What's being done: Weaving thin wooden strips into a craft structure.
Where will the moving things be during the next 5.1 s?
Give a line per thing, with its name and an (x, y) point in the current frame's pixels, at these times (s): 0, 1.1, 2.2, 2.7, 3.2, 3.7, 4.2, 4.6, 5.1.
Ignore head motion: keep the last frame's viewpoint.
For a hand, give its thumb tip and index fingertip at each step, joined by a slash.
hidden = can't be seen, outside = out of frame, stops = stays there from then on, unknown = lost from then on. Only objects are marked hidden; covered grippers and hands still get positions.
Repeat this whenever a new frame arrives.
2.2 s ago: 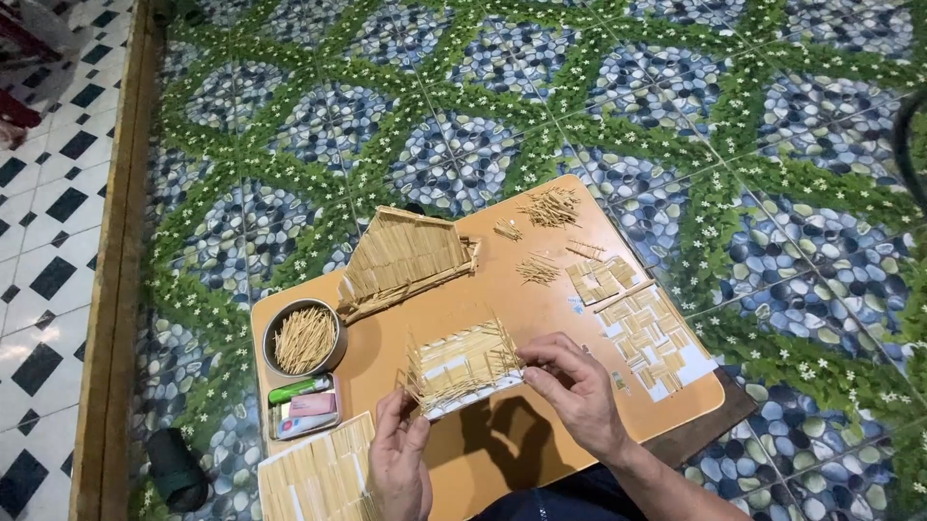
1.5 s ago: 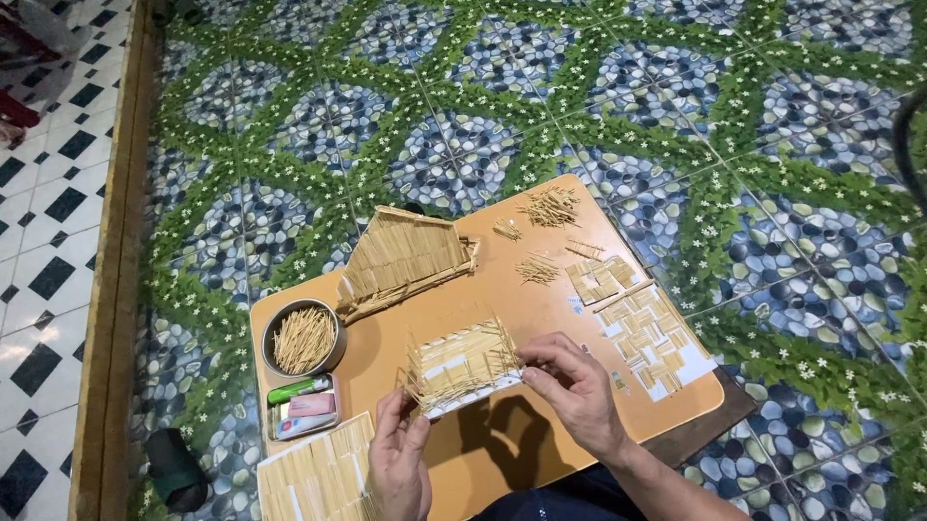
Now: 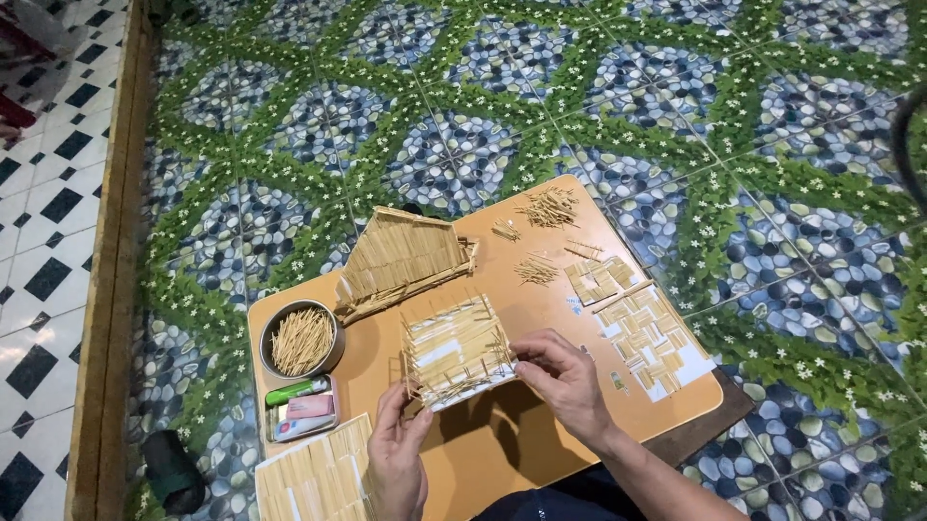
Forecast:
left hand: (428, 419)/(414, 383) (428, 401)/(416, 372) (297, 346)/(290, 344) (286, 349)/(283, 347) (266, 362)/(264, 360) (271, 373)/(269, 370) (279, 351)/(275, 350) (269, 358)/(266, 356) (284, 357)/(279, 357)
right hand: (517, 370)/(507, 351) (503, 357)/(497, 341) stops

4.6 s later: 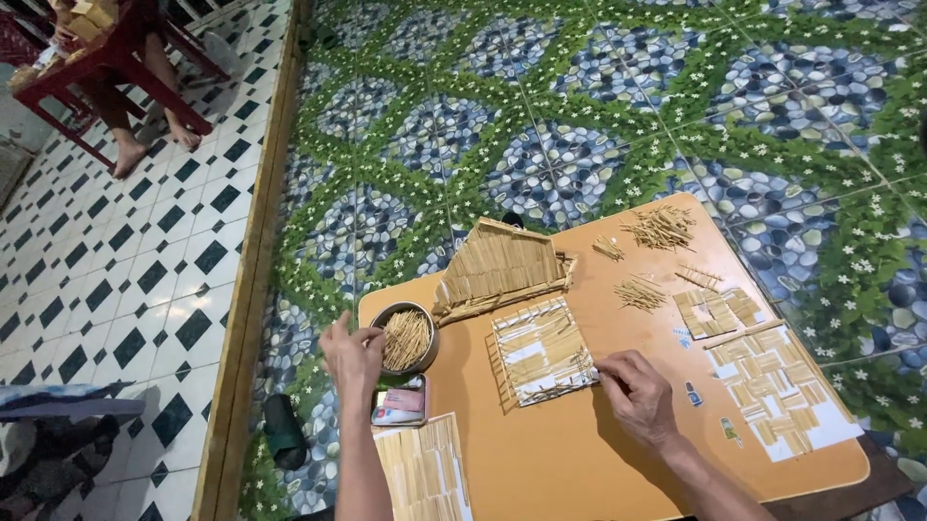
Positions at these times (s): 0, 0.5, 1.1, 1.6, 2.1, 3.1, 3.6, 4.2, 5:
thin wooden stick: hidden hidden hidden hidden hidden hidden hidden (398, 342) (499, 413)
left hand: (383, 340)/(381, 337) (395, 341)/(391, 340) (406, 347)/(390, 353) (396, 351)/(392, 344) (401, 347)/(395, 341) (394, 355)/(393, 356) (390, 354)/(393, 354) (395, 341)/(394, 340) (491, 417)/(493, 418)
right hand: (604, 377)/(595, 365) (603, 379)/(594, 366) (603, 380)/(595, 366) (603, 379)/(595, 367) (602, 380)/(595, 366) (603, 379)/(594, 367) (603, 378)/(594, 366) (602, 380)/(594, 368) (514, 422)/(504, 419)

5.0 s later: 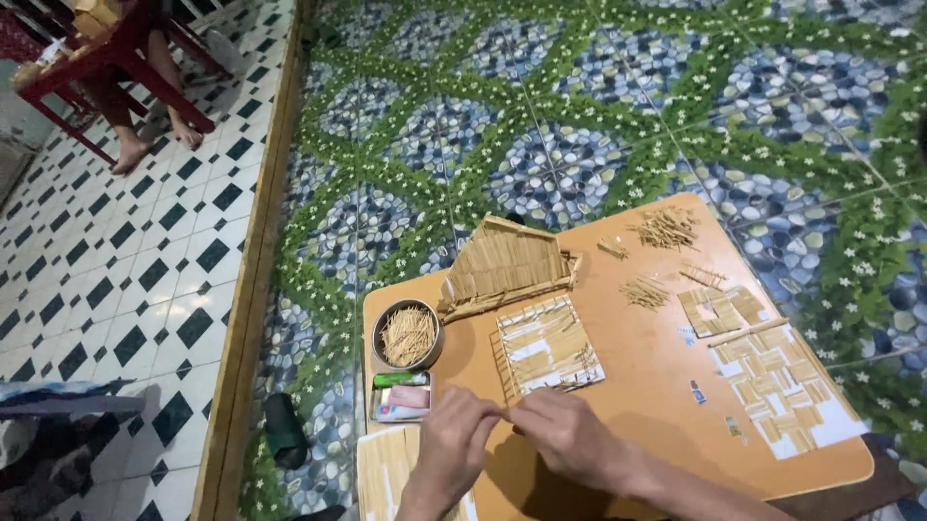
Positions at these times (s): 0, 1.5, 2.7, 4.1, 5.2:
round metal bowl of thin sticks: (407, 336) (404, 342) (411, 340) (508, 352) (501, 469)
small tray with pink packet and green tube: (403, 397) (403, 397) (403, 397) (394, 306) (424, 325)
white sheet covered with parallel wooden strips: (394, 475) (394, 475) (394, 475) (394, 475) (412, 388)
left hand: (495, 417)/(497, 417) (386, 362)/(379, 335) (377, 366)/(369, 337) (370, 325)/(370, 336) (369, 371)/(361, 364)
right hand: (518, 421)/(509, 418) (428, 303)/(425, 317) (472, 331)/(486, 338) (545, 327)/(560, 339) (533, 439)/(551, 449)

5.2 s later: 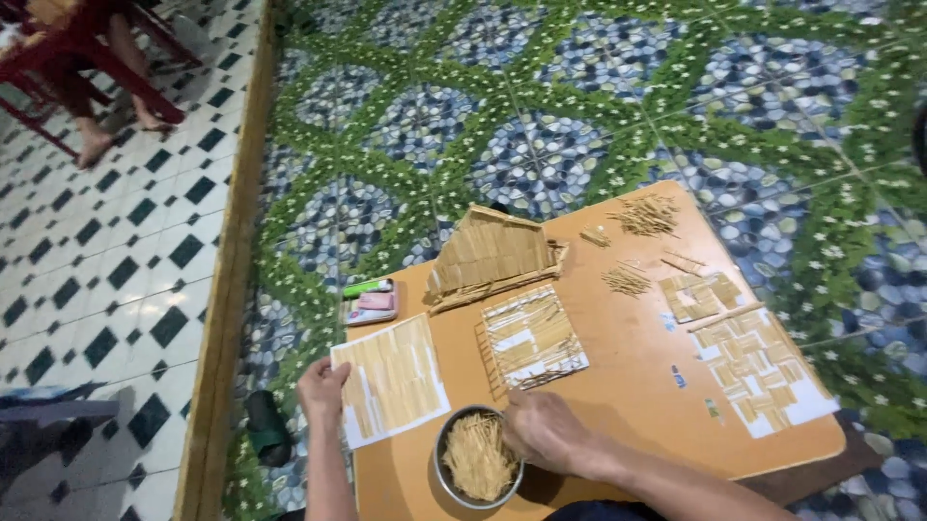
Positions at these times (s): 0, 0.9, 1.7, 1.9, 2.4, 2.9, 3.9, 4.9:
round metal bowl of thin sticks: (479, 457) (468, 436) (480, 370) (489, 369) stops
white sheet covered with parallel wooden strips: (390, 379) (423, 383) stops
thin wooden stick: hidden (584, 329) (634, 355) (649, 358) (630, 382) (598, 384) (583, 382) (582, 387)
left hand: (344, 368)/(335, 362) (428, 433)/(427, 418) (442, 371)/(436, 361) (467, 395)/(454, 376) (570, 407)/(565, 383) (572, 403)/(570, 379) (573, 401)/(566, 376) (570, 399)/(568, 384)
right hand: (509, 426)/(526, 435) (583, 346)/(585, 353) (640, 363)/(643, 370) (666, 370)/(655, 359) (654, 388)/(651, 386) (633, 374)/(623, 378) (612, 367)/(604, 372) (599, 382)/(604, 385)

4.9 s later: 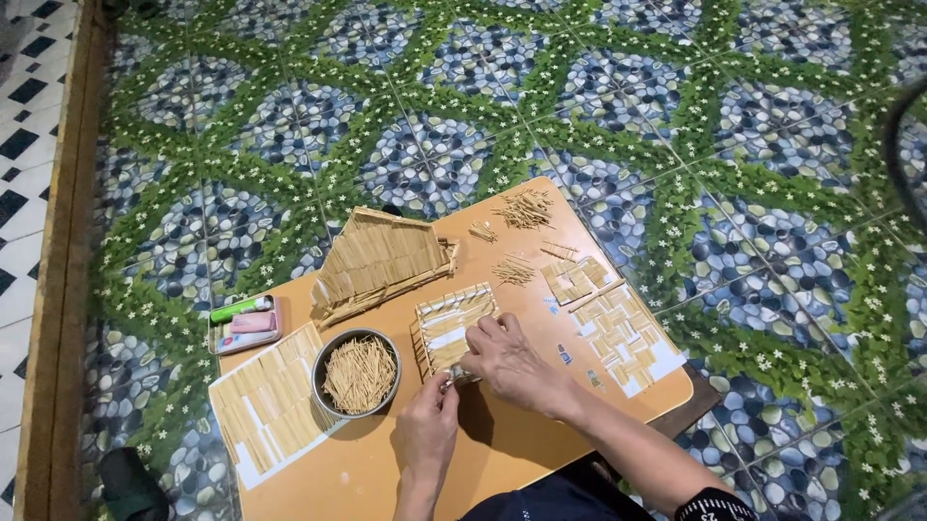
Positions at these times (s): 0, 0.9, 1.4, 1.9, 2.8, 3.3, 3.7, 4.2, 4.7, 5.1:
thin wooden stick: (458, 376) (460, 376) (465, 374) (469, 374) (468, 376) (466, 374) (512, 206) hidden hidden hidden
left hand: (448, 390)/(445, 376) (456, 382)/(450, 378) (453, 388)/(449, 378) (458, 391)/(446, 366) (448, 380)/(466, 387) (457, 381)/(477, 387) (411, 404)/(411, 389) (338, 395)/(334, 391) (326, 395)/(320, 396) (328, 398)/(327, 400)
right hand: (472, 368)/(477, 370) (479, 372)/(470, 356) (490, 369)/(478, 356) (492, 356)/(483, 348) (485, 375)/(480, 376) (473, 370)/(475, 374) (521, 206)/(515, 215) (475, 250)/(471, 248) (464, 293)/(458, 286) (464, 294)/(457, 287)

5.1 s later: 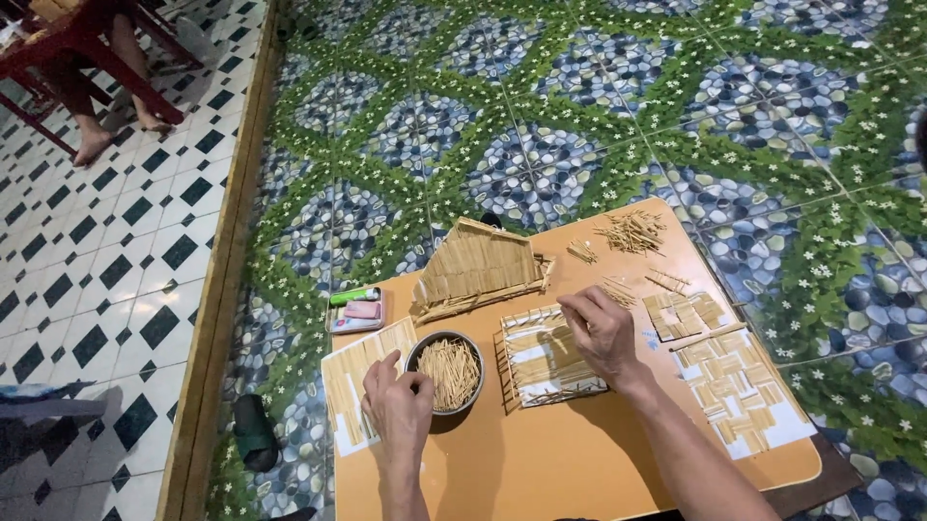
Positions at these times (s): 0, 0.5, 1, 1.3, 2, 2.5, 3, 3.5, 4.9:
thin wooden stick: hidden hidden hidden hidden hidden (419, 379) (566, 451) (568, 431) hidden
left hand: (429, 384)/(428, 385) (439, 384)/(432, 392) (419, 384)/(421, 379) (421, 384)/(421, 383) (434, 387)/(433, 393) (424, 382)/(428, 389) (558, 466)/(562, 465) (548, 437)/(547, 436) (411, 392)/(414, 401)
right hand: (566, 309)/(560, 301) (565, 309)/(559, 303) (565, 310)/(559, 304) (565, 311)/(559, 305) (563, 313)/(556, 306) (557, 315)/(550, 310) (576, 457)/(572, 453) (587, 430)/(591, 435) (472, 374)/(477, 378)

